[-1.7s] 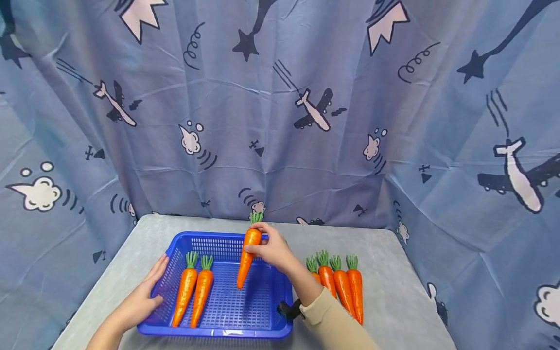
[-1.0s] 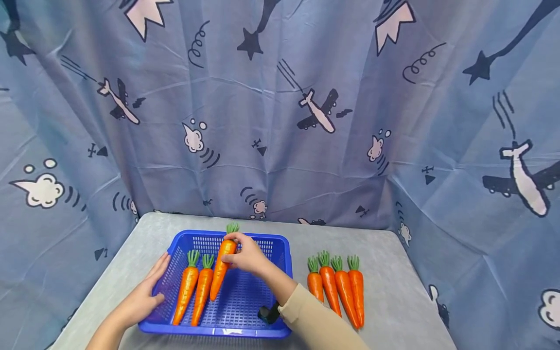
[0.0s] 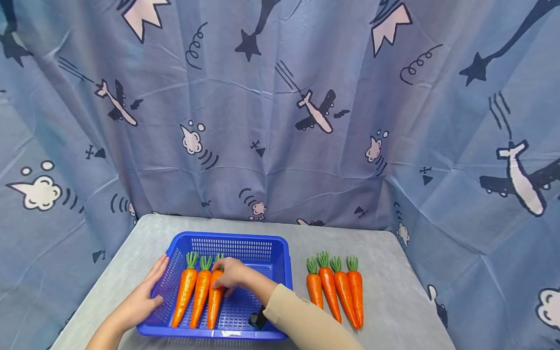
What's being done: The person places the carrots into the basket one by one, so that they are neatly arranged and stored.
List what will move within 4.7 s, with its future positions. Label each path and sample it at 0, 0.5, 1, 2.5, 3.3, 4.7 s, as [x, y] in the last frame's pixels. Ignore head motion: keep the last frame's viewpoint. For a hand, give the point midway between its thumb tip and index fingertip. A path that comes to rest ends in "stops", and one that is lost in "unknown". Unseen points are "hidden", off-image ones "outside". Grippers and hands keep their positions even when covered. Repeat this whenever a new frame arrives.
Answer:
right hand: [223, 281] [225, 275] [228, 264] [294, 243] [334, 254] [361, 277]

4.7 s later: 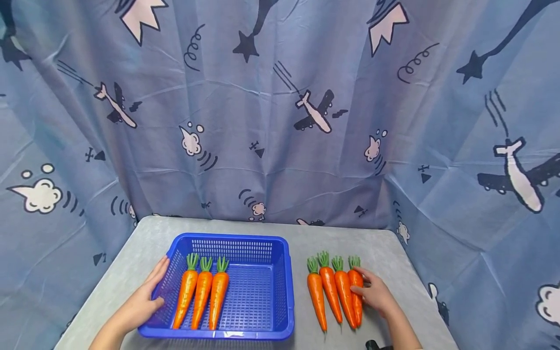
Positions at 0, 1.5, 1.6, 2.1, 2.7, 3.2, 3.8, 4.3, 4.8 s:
orange toy carrot with green top: [356, 292] [331, 262] [326, 261] [302, 256] [269, 256] [238, 268] [233, 286] [235, 292] [235, 293]
right hand: [361, 276] [341, 247] [336, 245] [309, 240] [278, 239] [246, 252] [240, 271] [241, 280] [241, 276]

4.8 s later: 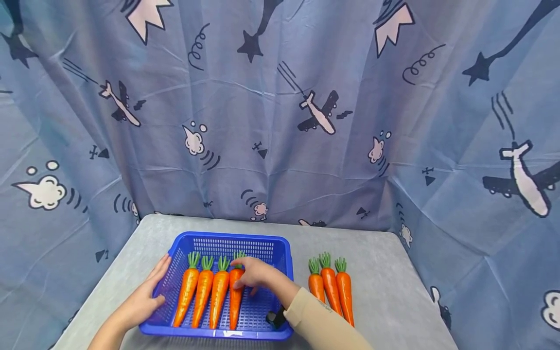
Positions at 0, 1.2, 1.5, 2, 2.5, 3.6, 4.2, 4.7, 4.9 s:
orange toy carrot with green top: [345, 293] [345, 293] [345, 293] [345, 293] [345, 293] [347, 286] [328, 263] [295, 250] [282, 249]
right hand: [242, 276] [282, 246] [299, 247] [325, 252] [349, 265] [353, 269] [335, 244] [303, 233] [290, 232]

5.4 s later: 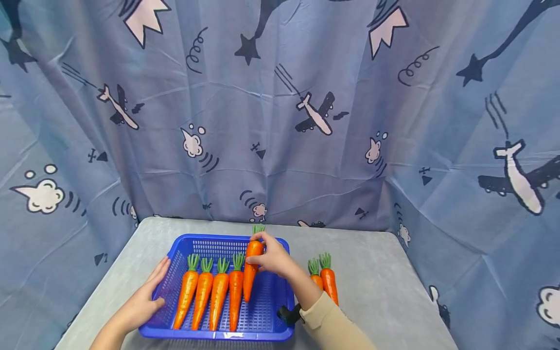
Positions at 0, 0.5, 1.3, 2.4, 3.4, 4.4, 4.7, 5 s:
orange toy carrot with green top: [251, 265] [248, 286] [251, 296] stops
orange toy carrot with green top: [329, 286] [329, 286] [329, 286] [329, 286] [332, 285] [310, 256] [297, 253] [282, 253]
right hand: [259, 250] [253, 270] [257, 274] [329, 258] [338, 274] [318, 243] [305, 241] [291, 239]

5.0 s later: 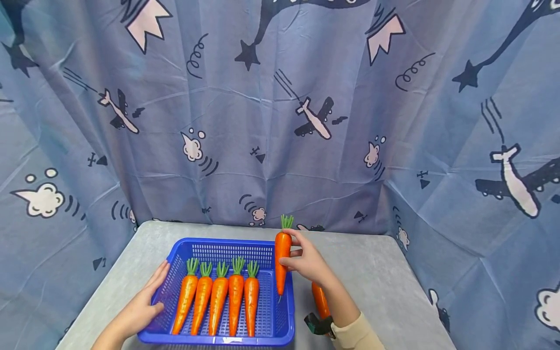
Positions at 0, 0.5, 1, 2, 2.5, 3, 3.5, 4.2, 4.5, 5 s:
orange toy carrot with green top: [282, 257] [254, 257] [221, 270] [208, 290] stops
right hand: [290, 242] [265, 243] [231, 258] [216, 278] [223, 264] [256, 243] [293, 242] [320, 265] [324, 277] [324, 285]

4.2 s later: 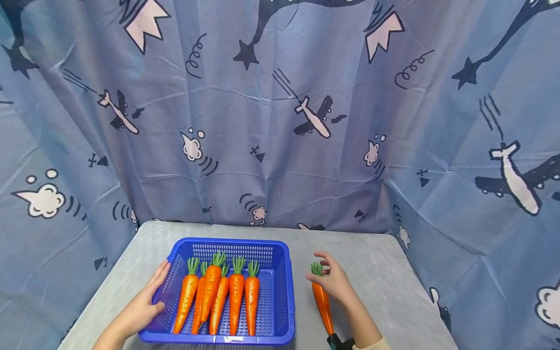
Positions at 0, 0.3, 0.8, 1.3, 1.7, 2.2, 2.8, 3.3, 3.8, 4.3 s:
orange toy carrot with green top: [322, 301] [322, 301] [322, 298] [318, 286] [313, 270] [296, 262] [259, 259] [239, 270] [232, 285] [227, 291]
right hand: [320, 263] [324, 275] [325, 283] [322, 268] [320, 251] [305, 242] [270, 241] [248, 255] [240, 270] [237, 274]

